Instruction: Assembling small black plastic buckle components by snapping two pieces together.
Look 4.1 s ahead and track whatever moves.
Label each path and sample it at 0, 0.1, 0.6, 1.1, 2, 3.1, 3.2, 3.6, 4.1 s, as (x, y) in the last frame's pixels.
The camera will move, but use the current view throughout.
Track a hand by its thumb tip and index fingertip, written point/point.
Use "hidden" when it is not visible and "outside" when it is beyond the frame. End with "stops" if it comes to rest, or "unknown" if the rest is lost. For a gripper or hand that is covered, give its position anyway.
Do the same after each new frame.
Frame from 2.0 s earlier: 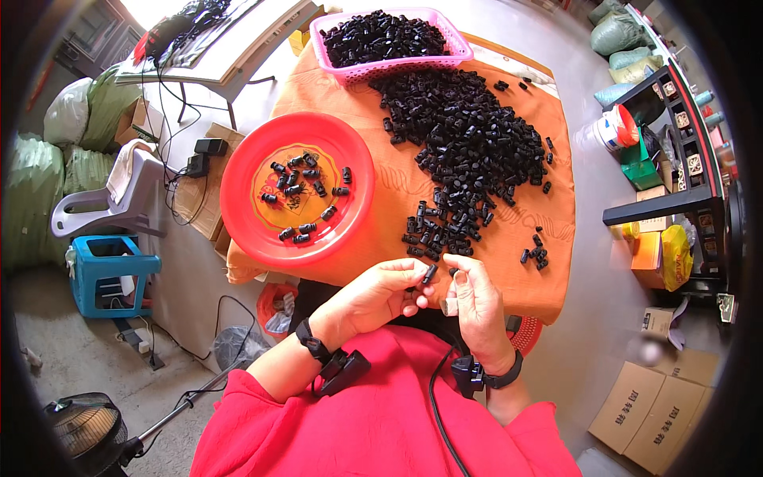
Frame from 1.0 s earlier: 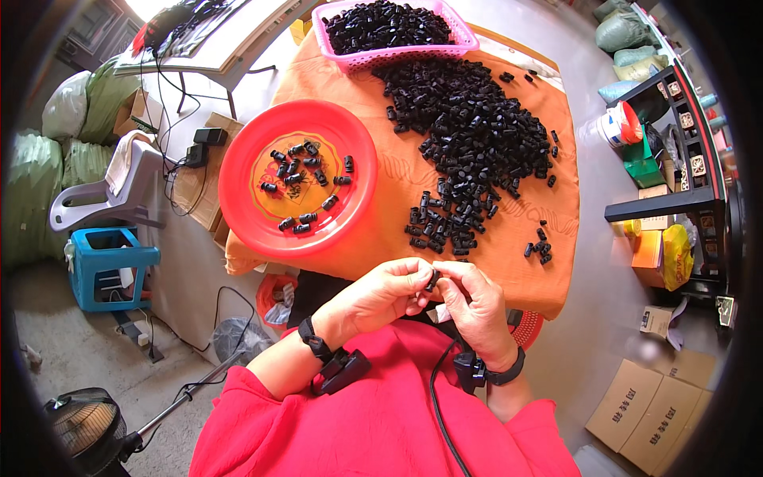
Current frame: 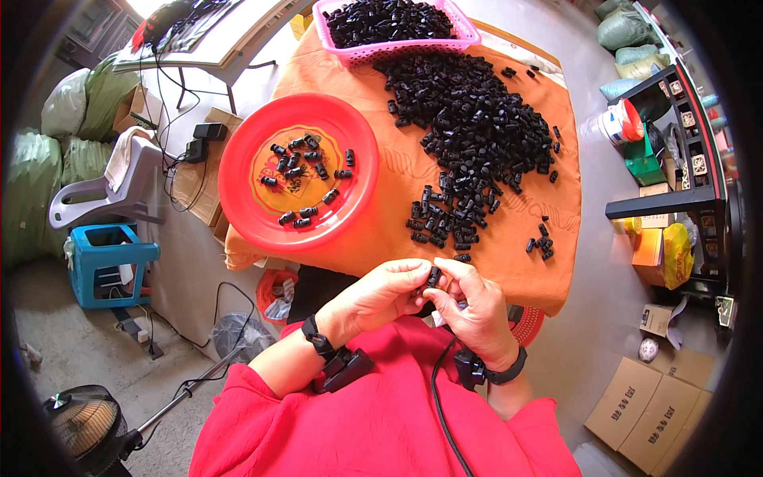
small metal blade tool: (439, 317) (438, 317) (437, 317) (440, 313) (433, 312) (430, 291) stops
right hand: (429, 294)/(439, 262) (431, 294)/(439, 264) (436, 286)/(440, 270) (445, 275)/(439, 270) (435, 289)/(441, 265) (447, 261)/(449, 246) stops

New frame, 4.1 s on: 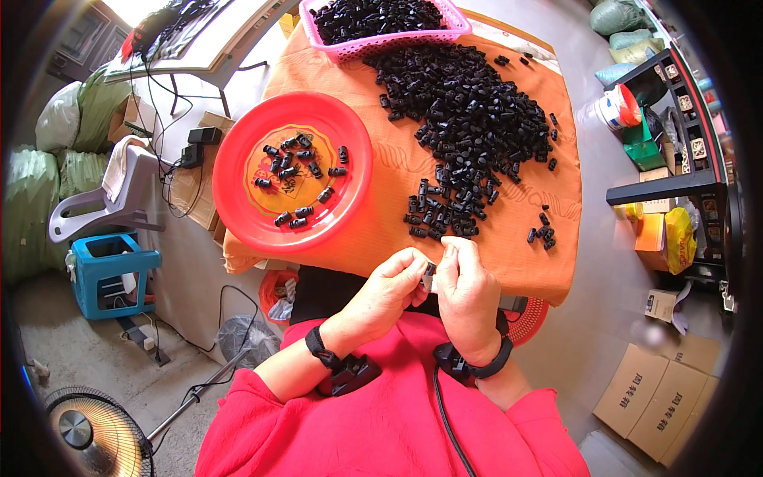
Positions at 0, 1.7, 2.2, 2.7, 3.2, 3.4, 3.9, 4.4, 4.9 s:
small metal blade tool: (430, 284) (450, 274) (439, 309) (448, 297) (462, 287) (467, 285) (465, 289) (453, 303) (438, 319)
small black plastic buckle piece: (429, 272) (429, 279) (429, 276) (424, 276) (321, 208) (286, 184) stops
small black plastic buckle piece: hidden hidden hidden hidden hidden hidden (436, 237) (432, 268) (433, 271)
left hand: (421, 258)/(427, 273) (425, 262)/(431, 277) (430, 264)/(431, 281) (425, 262)/(425, 278) (309, 182)/(303, 163) (378, 210)/(382, 192) (428, 247)/(428, 233) (427, 258)/(448, 261) (424, 263)/(437, 265)
right hand: (446, 254)/(449, 244) (466, 248)/(463, 236) (432, 281)/(438, 276) (449, 266)/(449, 273) (472, 255)/(472, 260) (475, 255)/(475, 258) (474, 259)/(474, 260) (461, 269)/(457, 263) (439, 287)/(445, 259)

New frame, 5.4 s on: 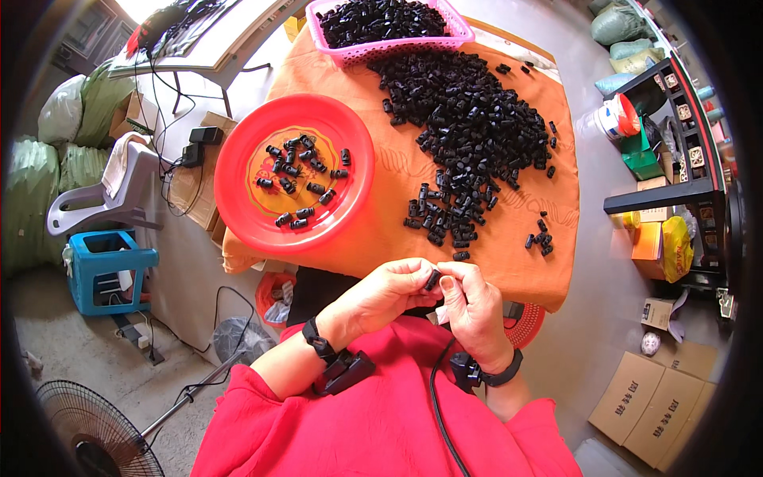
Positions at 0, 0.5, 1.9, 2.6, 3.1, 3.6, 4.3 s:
small metal blade tool: (439, 316) (433, 317) (435, 297) (430, 295) (430, 292) (434, 295) (438, 286)
right hand: (444, 281)/(442, 270) (436, 283)/(437, 274) (449, 267)/(451, 259) (447, 268)/(448, 262) (453, 266)/(450, 260) (451, 268)/(450, 262) (454, 265)/(456, 255)

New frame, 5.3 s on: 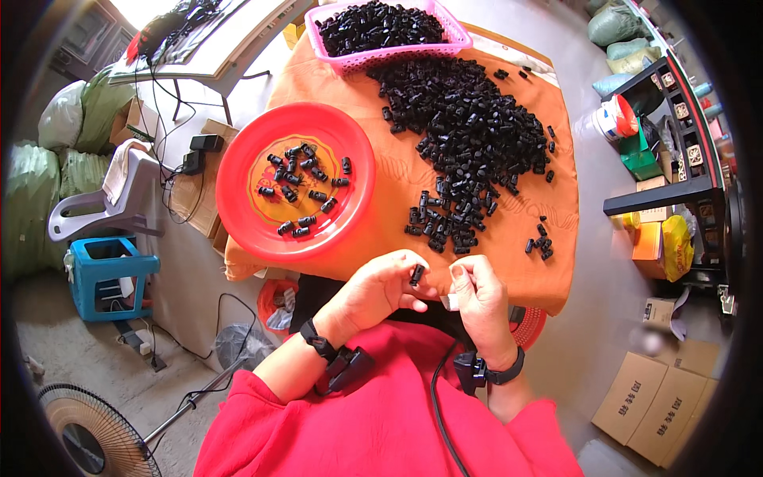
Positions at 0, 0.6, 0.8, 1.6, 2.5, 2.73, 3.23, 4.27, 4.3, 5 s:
small metal blade tool: (449, 302) (457, 299) (458, 300) (437, 342) (442, 362) (443, 364) (442, 362) (442, 352) (442, 352) (443, 331)
small black plastic buckle piece: hidden hidden (426, 254) (437, 307) (446, 322) stops
left hand: (410, 262)/(422, 271) (412, 236)/(406, 229) (419, 245)/(415, 246) (429, 302)/(429, 311) (439, 316)/(450, 320) (440, 317)/(451, 323) (440, 313)/(445, 322) stops
right hand: (454, 269)/(455, 274) (464, 271)/(465, 273) (465, 271)/(464, 273) (437, 312)/(442, 305) (438, 339)/(452, 308) (439, 338)/(453, 309) (439, 339)/(455, 310) (447, 323)/(450, 318) (448, 322)/(451, 318) (460, 306)/(459, 303)

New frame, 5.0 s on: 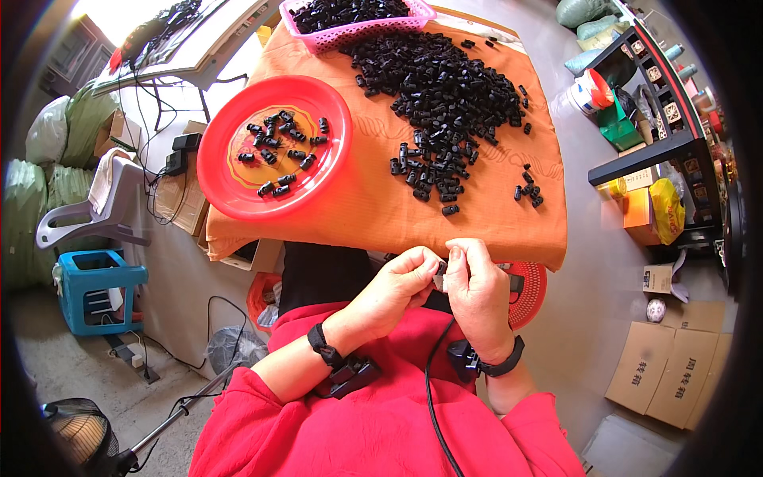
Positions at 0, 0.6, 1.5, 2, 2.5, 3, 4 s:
small metal blade tool: (441, 283) (438, 283) (452, 265) (441, 287) (443, 298) (452, 287) (457, 286)
small black plastic buckle piece: (440, 268) (438, 270) (433, 273) (433, 272) (432, 272) (418, 245) hidden
left hand: (434, 256)/(439, 270) (432, 258)/(434, 272) (428, 255)/(430, 270) (430, 257)/(435, 273) (431, 259)/(430, 271) (405, 227)/(419, 240) (431, 214)/(417, 217)
right hand: (455, 251)/(454, 250) (453, 253)/(454, 249) (470, 242)/(469, 234) (453, 255)/(453, 250) (437, 266)/(444, 266) (454, 250)/(452, 250) (459, 251)/(458, 246)

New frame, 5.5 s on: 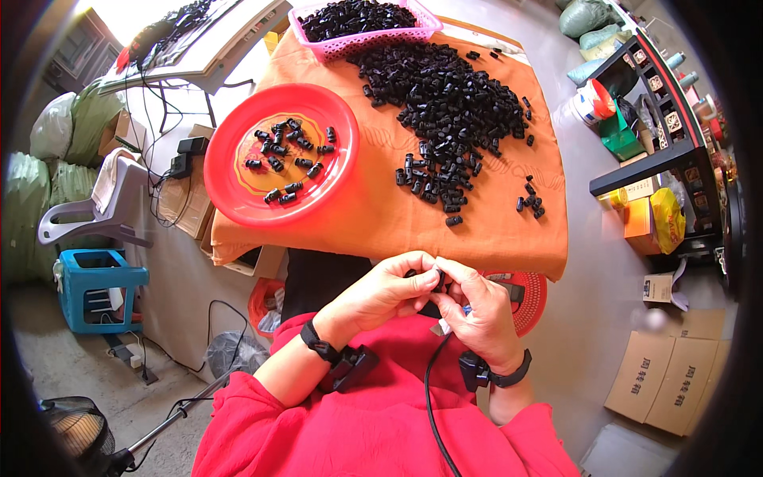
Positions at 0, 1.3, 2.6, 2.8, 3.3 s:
small metal blade tool: (441, 327) (439, 289) (437, 285) (436, 284) (476, 273)
right hand: (439, 299)/(440, 260) (455, 258)/(459, 238) (452, 258)/(456, 244) (452, 257)/(456, 242) (498, 242)/(495, 230)

